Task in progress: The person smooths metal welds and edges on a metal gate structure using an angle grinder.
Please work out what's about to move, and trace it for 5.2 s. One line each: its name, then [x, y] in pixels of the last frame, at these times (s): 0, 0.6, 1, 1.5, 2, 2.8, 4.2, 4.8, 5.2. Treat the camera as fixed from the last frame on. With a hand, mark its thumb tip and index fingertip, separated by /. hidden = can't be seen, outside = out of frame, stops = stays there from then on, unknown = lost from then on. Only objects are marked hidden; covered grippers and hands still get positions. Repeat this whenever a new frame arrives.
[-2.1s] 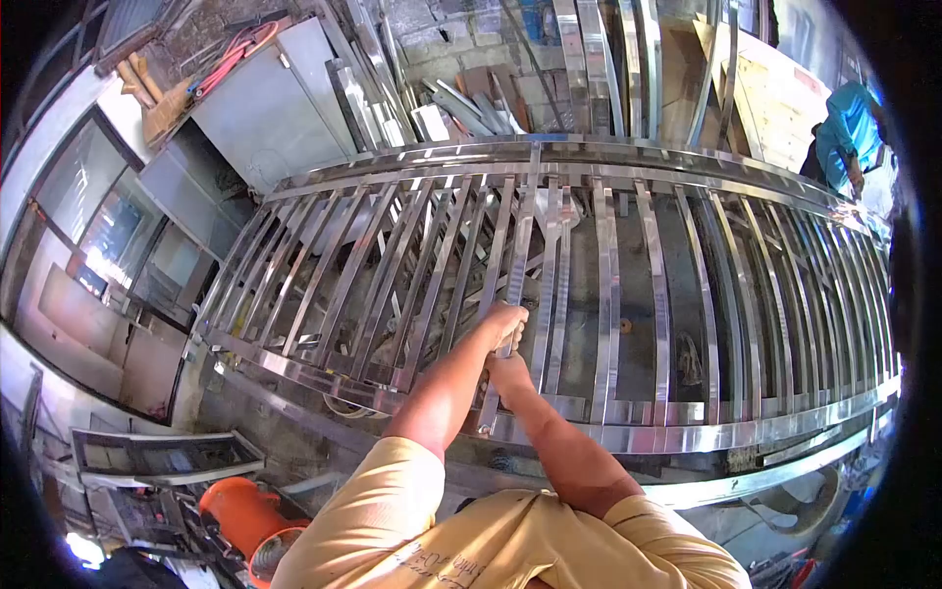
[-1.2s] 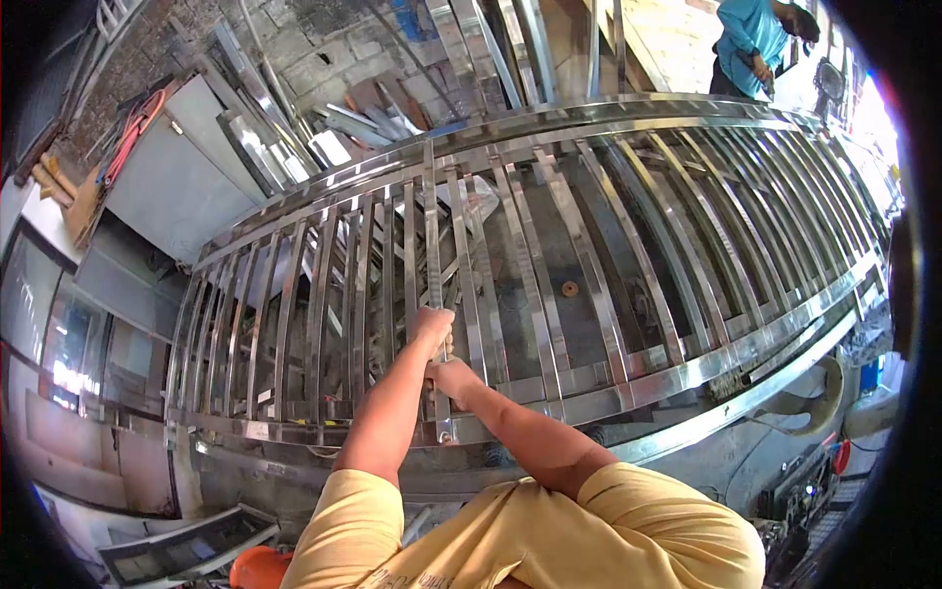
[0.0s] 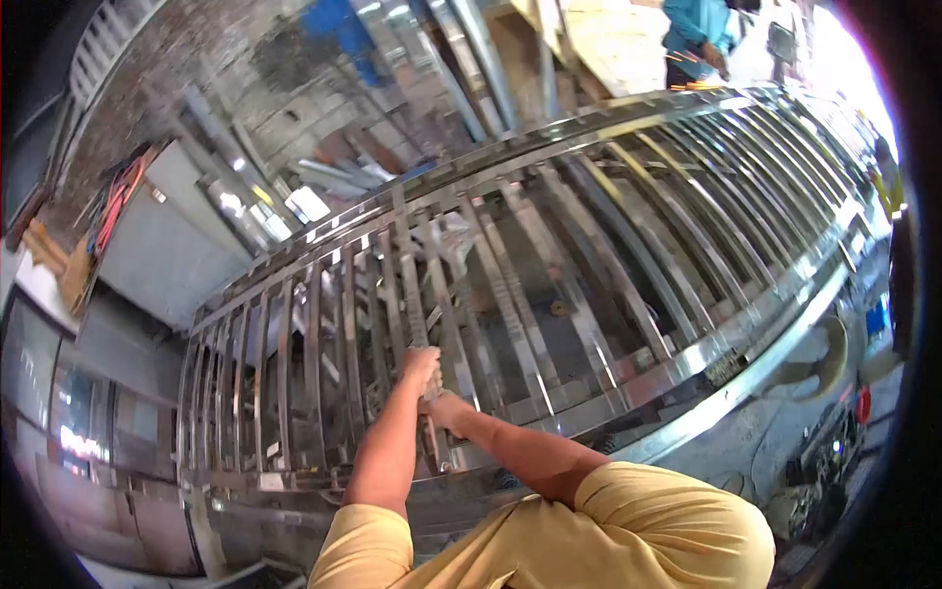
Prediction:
long stainless steel bar: [417, 321] [426, 332] [410, 314] [417, 317] [425, 319] [414, 314] [348, 393] [344, 390] [368, 373]
short stainless steel bar: hidden hidden hidden hidden [739, 381] [796, 327] [466, 478] [454, 483] [584, 478]
left hand: [439, 353]/[434, 360] [430, 348]/[425, 356] [429, 341]/[425, 355] [427, 334]/[426, 350] [440, 349]/[433, 352] [427, 341]/[413, 345] [371, 437]/[358, 422] [362, 433]/[352, 419] [365, 436]/[359, 424]
right hand: [414, 406]/[420, 411] [490, 438]/[491, 432] [626, 468]/[628, 460] [670, 496]/[670, 490] [758, 339]/[762, 338] [797, 337]/[791, 335] [460, 534]/[469, 527] [462, 539]/[467, 534] [549, 535]/[559, 527]

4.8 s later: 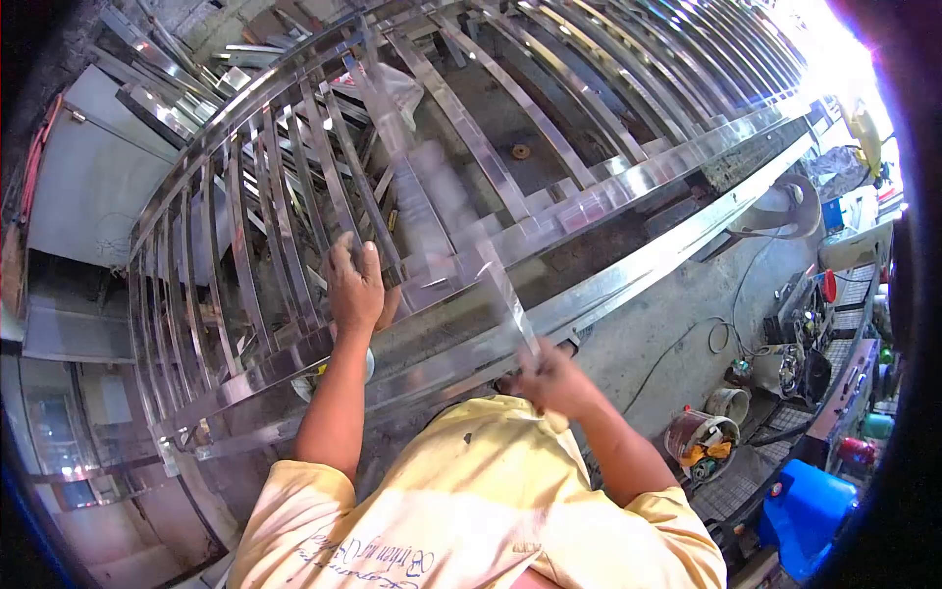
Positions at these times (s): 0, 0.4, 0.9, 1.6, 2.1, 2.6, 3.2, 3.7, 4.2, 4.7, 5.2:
long stainless steel bar: [336, 191] [355, 159] [308, 128] [316, 117] [308, 111] [347, 105] [400, 72] [813, 208] [787, 391] [699, 336] [636, 336]
short stainless steel bar: [503, 287] [660, 239] [671, 259] [649, 226] [642, 235] [636, 235] [645, 240] [686, 279] [657, 362] [641, 407] [617, 326]
left hand: [368, 246]/[348, 235] [374, 248]/[358, 242] [318, 271]/[303, 263] [377, 223]/[369, 235] [343, 227]/[355, 216] [408, 226]/[390, 220] [416, 274]/[409, 258] [534, 367]/[530, 327] [617, 379]/[611, 352] [599, 372]/[588, 376] [581, 367]/[563, 353]
right hand: [533, 363]/[534, 357] [640, 324]/[646, 313] [658, 370]/[666, 362] [650, 330]/[657, 321] [647, 343]/[654, 332] [643, 331]/[652, 323] [669, 324]/[677, 321] [730, 305]/[712, 319] [705, 382]/[697, 386] [681, 417]/[677, 425] [660, 354]/[661, 352]

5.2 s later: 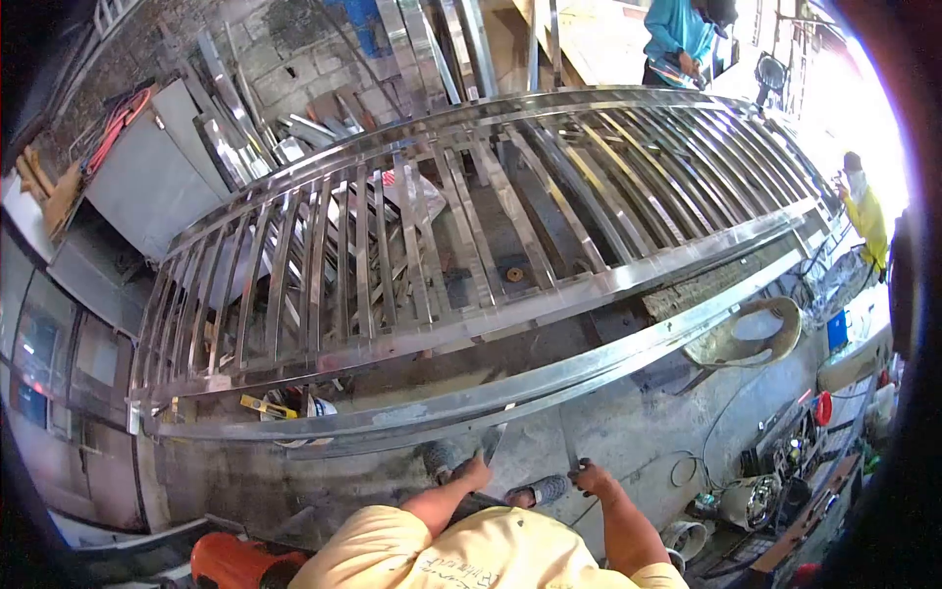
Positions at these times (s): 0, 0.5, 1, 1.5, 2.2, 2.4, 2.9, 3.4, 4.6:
long stainless steel bar: [495, 434] [442, 377] [442, 377] hidden hidden hidden hidden hidden hidden
short stainless steel bar: [570, 449] [575, 405] stops
left hand: [490, 468]/[480, 453] [493, 484]/[491, 476] [489, 428]/[494, 416] [379, 340]/[375, 333] [400, 334]/[394, 328] [390, 335]/[384, 329] [379, 314]/[363, 288] [383, 309]/[366, 287] [375, 304]/[355, 287]
right hand: [568, 471]/[575, 471] [591, 538]/[594, 534] [595, 492]/[599, 488] [571, 362]/[584, 352] [543, 360]/[554, 360] stops

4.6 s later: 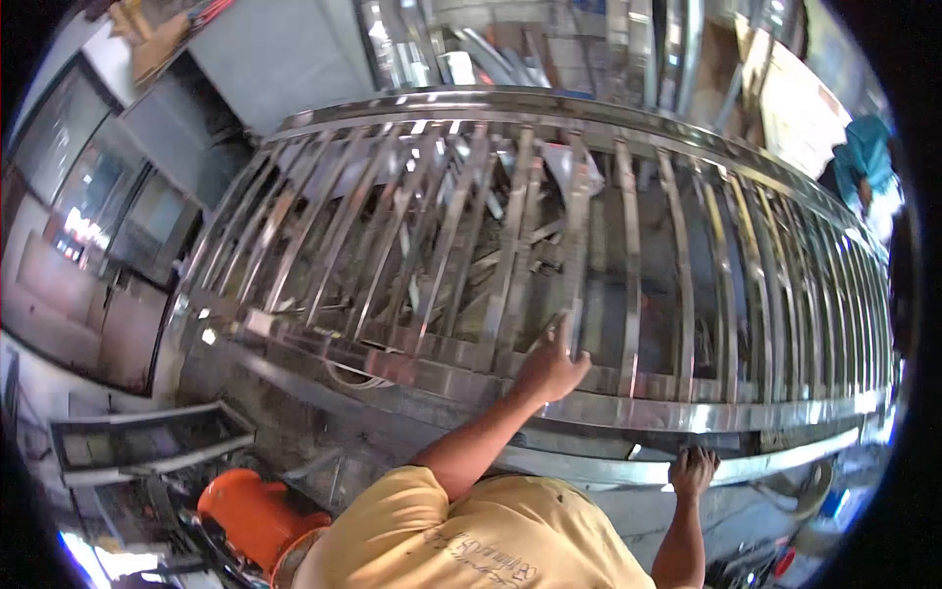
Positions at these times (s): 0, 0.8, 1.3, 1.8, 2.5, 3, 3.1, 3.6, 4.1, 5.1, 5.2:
left hand: [586, 353]/[562, 312] [586, 357]/[567, 316] [582, 354]/[567, 317] [583, 357]/[568, 320] [589, 359]/[574, 321] [583, 358]/[574, 332] [587, 358]/[578, 332] [595, 361]/[585, 336] [600, 409]/[589, 370] [579, 447]/[601, 405] [572, 449]/[596, 411]

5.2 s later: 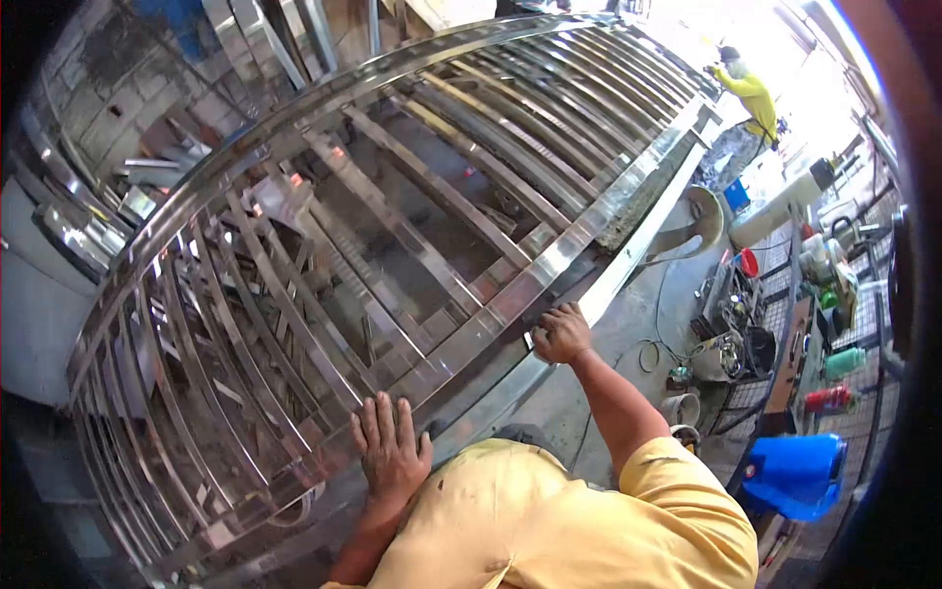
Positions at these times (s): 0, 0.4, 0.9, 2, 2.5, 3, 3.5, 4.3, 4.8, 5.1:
left hand: [424, 439]/[401, 402] [324, 450]/[306, 439] [308, 456]/[294, 452] [300, 452]/[295, 452] [301, 451]/[297, 456] [300, 448]/[297, 457] [311, 443]/[297, 442] [577, 410]/[571, 404] [597, 308]/[585, 297] [589, 305]/[574, 299]
right hand: [539, 333]/[547, 328] [533, 329]/[542, 330] [534, 336]/[535, 323] [556, 348]/[554, 334] [533, 339]/[535, 319] [531, 332]/[533, 322] [539, 337]/[545, 327] [645, 420]/[647, 417] [675, 402]/[674, 406] [692, 327]/[695, 332]

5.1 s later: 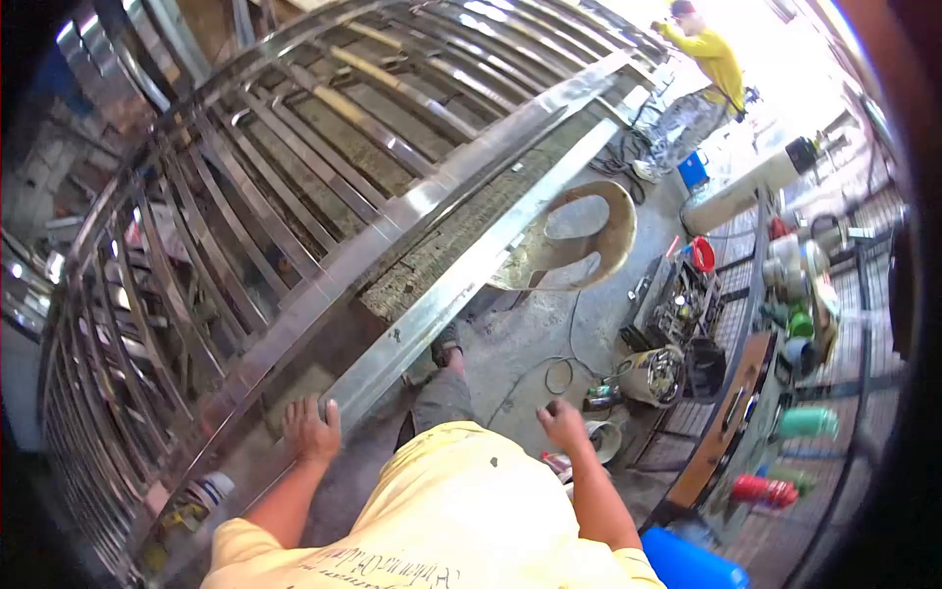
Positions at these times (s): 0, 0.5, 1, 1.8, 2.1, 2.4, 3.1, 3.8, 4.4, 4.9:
left hand: [330, 406]/[315, 397] [335, 420]/[316, 402] [338, 419]/[324, 411] [332, 411]/[310, 394] [330, 405]/[310, 397] [412, 347]/[403, 327] [640, 255]/[629, 231] [661, 188]/[656, 181] [610, 174]/[599, 175] [626, 166]/[615, 173]
right hand: [539, 410]/[549, 412] [495, 231]/[523, 220] [495, 237]/[512, 221] [495, 234]/[516, 220] [499, 222]/[523, 219] [526, 229]/[537, 230] [700, 334]/[695, 343] [695, 283]/[696, 295] [688, 223]/[690, 237] [686, 178]/[687, 182]

